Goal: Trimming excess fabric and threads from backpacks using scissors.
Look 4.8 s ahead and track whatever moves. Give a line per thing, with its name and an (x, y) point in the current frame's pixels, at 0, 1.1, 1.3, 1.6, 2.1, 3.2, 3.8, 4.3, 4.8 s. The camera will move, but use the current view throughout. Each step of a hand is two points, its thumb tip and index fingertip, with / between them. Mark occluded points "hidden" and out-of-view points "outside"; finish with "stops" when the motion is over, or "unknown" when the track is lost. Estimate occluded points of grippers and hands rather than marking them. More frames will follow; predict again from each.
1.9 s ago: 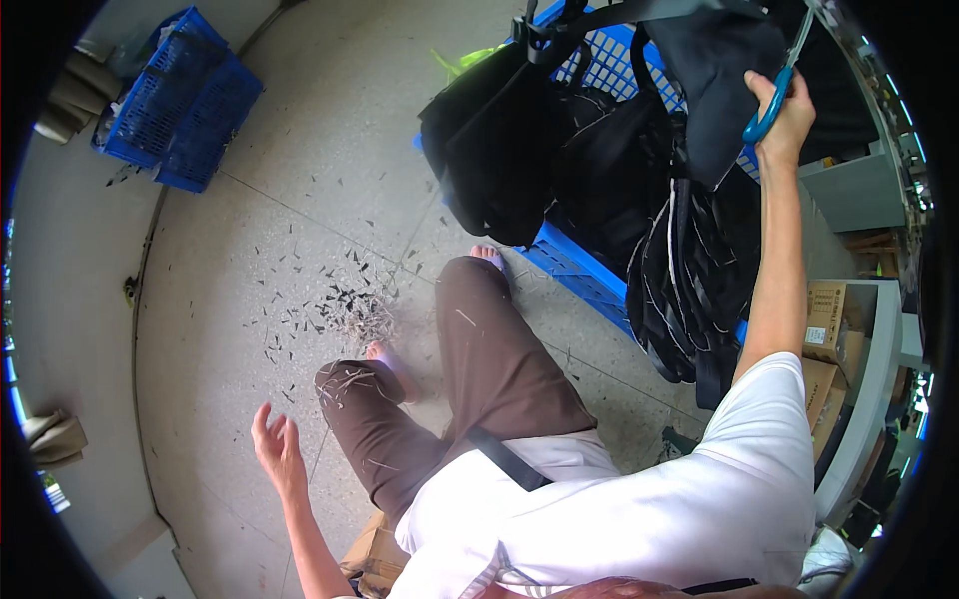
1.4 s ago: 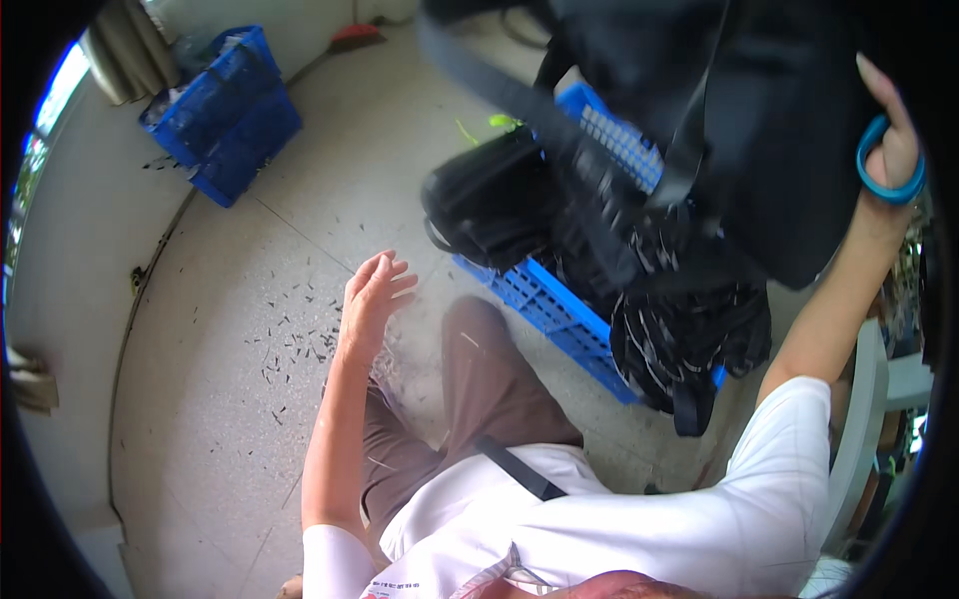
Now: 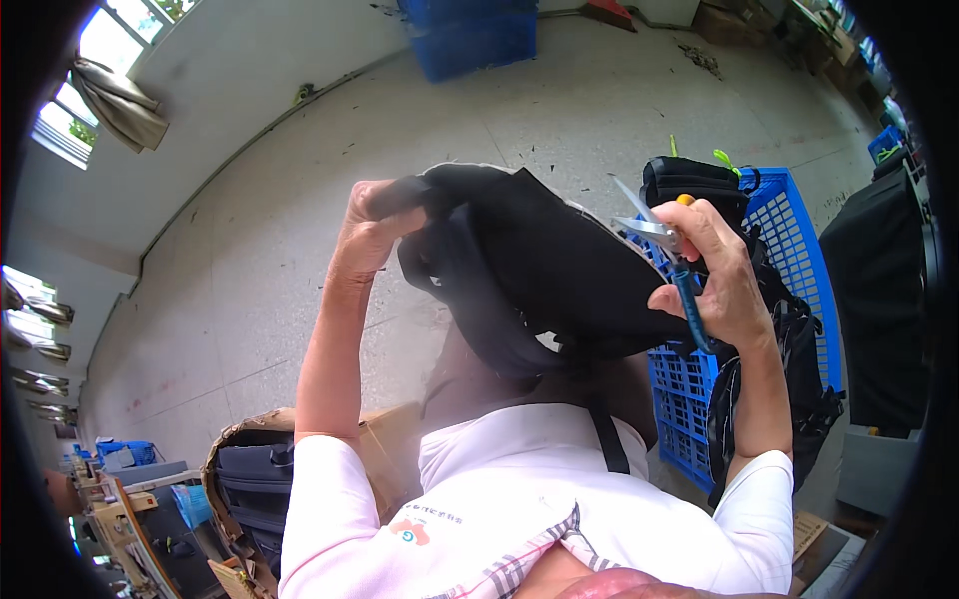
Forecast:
scissors with teal and yellow handles: (671, 247) (654, 232) (659, 232) (679, 216) (696, 215) (684, 264) (673, 263) (695, 265) (687, 281)
black backpack with light lining: (532, 267) (546, 263) (550, 254) (572, 250) (599, 252) (600, 257) (583, 253) stops
left hand: (423, 217)/(421, 214) (456, 208)/(461, 190) (468, 203)/(472, 187) (487, 199)/(484, 191) (515, 197)/(484, 203) (469, 176)/(464, 164) (461, 177)/(455, 165) stops
right hand: (643, 306)/(658, 220) (620, 270)/(650, 221) (631, 272)/(661, 223) (651, 260)/(681, 208) (676, 260)/(695, 203) (662, 310)/(673, 249) (649, 296)/(669, 249) (674, 299)/(680, 248) (665, 311)/(680, 269)

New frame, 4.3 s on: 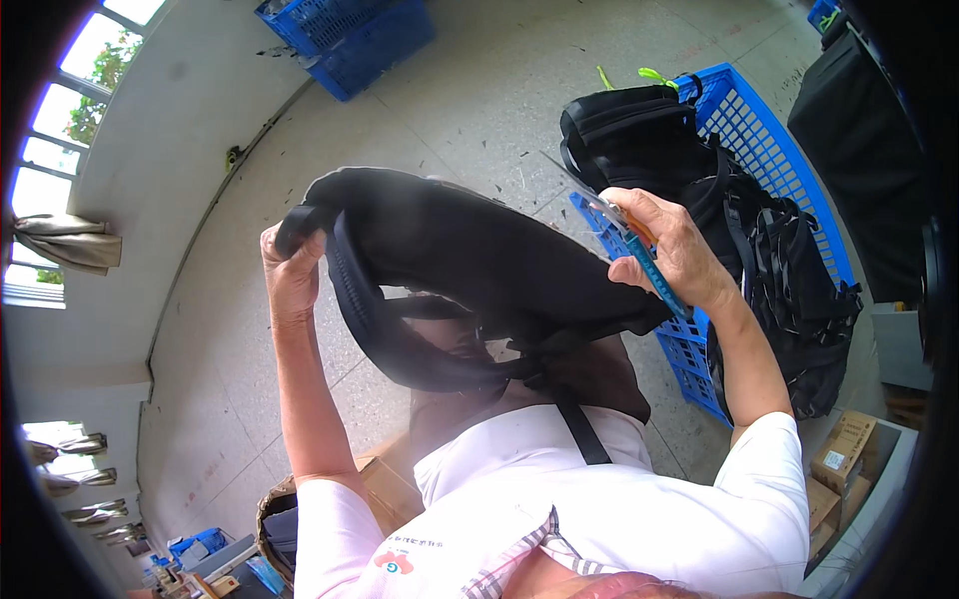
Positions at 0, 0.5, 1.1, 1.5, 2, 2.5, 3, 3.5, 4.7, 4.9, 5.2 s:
scissors with teal and yellow handles: (623, 229) (622, 249) (590, 216) (607, 213) (804, 105) (679, 238) (709, 220) (716, 243) (713, 254) (718, 250) (675, 217)
black backpack with light lining: (472, 270) (478, 265) (490, 262) (493, 259) (532, 110) (425, 274) (498, 338) (510, 347) (524, 363) stops
left hand: (328, 235)/(320, 220) (333, 224)/(328, 213) (363, 218)/(358, 214) (379, 209)/(374, 209) (333, 169)/(357, 150) (316, 253)/(316, 195) (508, 275)/(514, 238) (549, 289)/(547, 259) (599, 332)/(595, 244) (601, 335)/(598, 238) (603, 320)/(587, 219)
right hand: (602, 284)/(604, 211) (601, 294)/(611, 235) (571, 275)/(576, 196) (570, 265)/(577, 184) (732, 101)/(711, 40) (659, 273)/(642, 221) (706, 361)/(693, 181) (706, 347)/(709, 230) (710, 310)/(704, 232) (714, 303)/(715, 232) (652, 307)/(645, 211)

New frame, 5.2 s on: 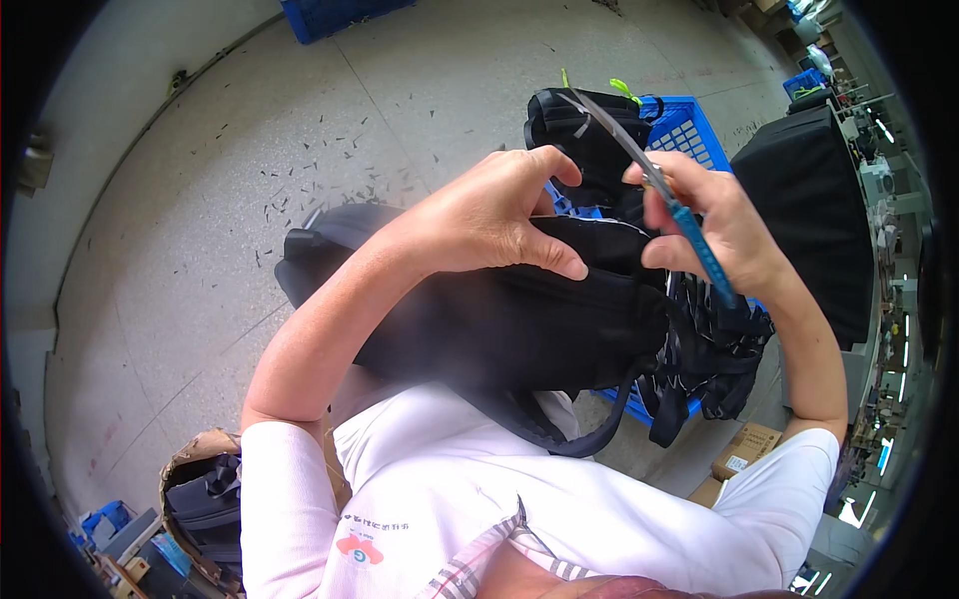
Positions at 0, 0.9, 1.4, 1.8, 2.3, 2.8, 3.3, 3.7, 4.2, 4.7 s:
scissors with teal and yellow handles: (667, 195) (634, 192) (661, 203) (642, 193) (664, 204) (622, 194) (635, 189) (631, 193) (632, 201) (609, 192)
black backpack with light lining: (487, 314) (468, 294) (491, 305) (484, 281) (488, 286) (437, 243) (442, 246) stops
left hand: (582, 276)/(573, 183) (277, 286)/(295, 246) (455, 249)/(488, 202) (360, 413)/(347, 360) (331, 216)/(335, 195) (266, 106)/(276, 94) (261, 127)/(277, 99) (253, 145)/(272, 114) (255, 149)/(274, 115) (260, 151)/(281, 120)
right hand: (636, 267)/(636, 186) (615, 234)/(608, 194) (630, 249)/(614, 203) (620, 224)/(611, 192) (635, 240)/(625, 190) (595, 222)/(596, 188) (617, 261)/(633, 172) (611, 247)/(633, 180) (611, 260)/(628, 187) (584, 241)/(605, 171)

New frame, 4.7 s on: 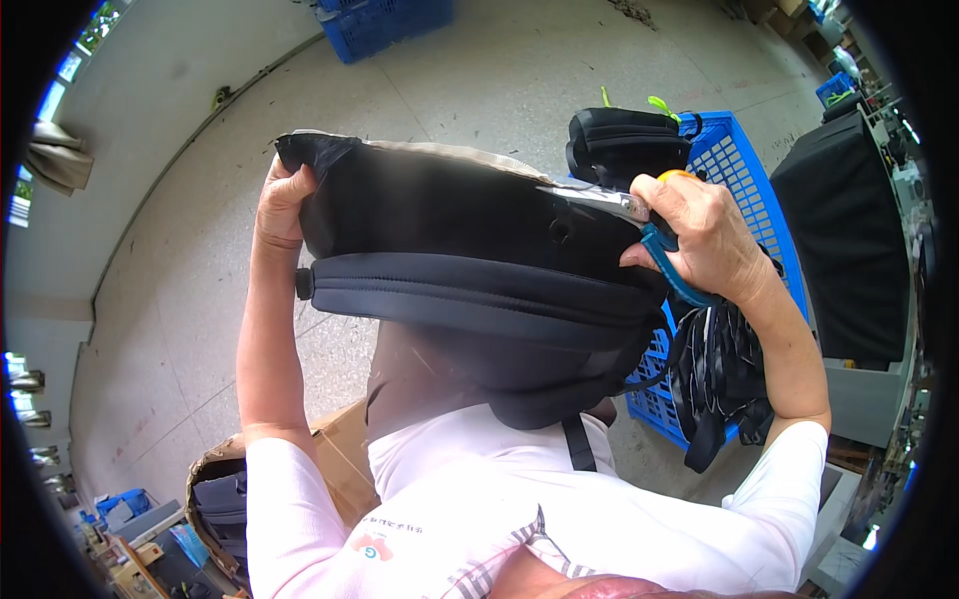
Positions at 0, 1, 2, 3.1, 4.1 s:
scissors with teal and yellow handles: (644, 214) (617, 204) (563, 210) (499, 220) (481, 179)
black backpack with light lining: (482, 273) (477, 280) (462, 296) (454, 307) (447, 298)
left hand: (304, 174)/(323, 144) (299, 195)/(324, 164) (313, 219)/(328, 197) (324, 246)/(343, 209) (342, 243)/(344, 202)
right hand: (620, 264)/(639, 193) (600, 275)/(614, 191) (548, 270)/(560, 195) (488, 285)/(493, 209) (465, 283)/(479, 173)

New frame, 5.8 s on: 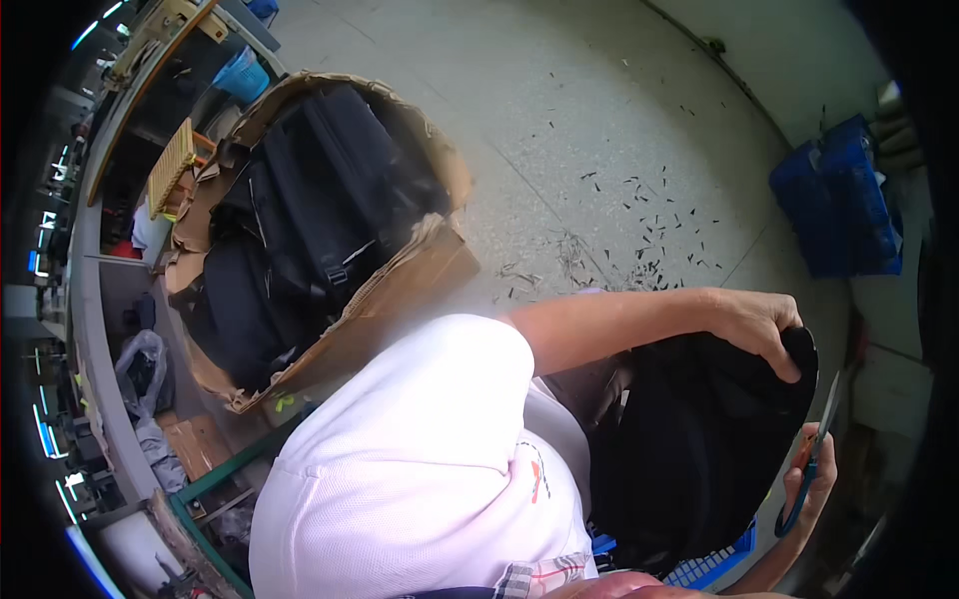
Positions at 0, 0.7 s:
scissors with teal and yellow handles: (815, 446) (798, 380)
black backpack with light lining: (697, 434) (714, 412)
left hand: (788, 379)/(788, 372) (771, 360)/(764, 353)
right hand: (799, 465)/(815, 420) (759, 419)/(798, 373)

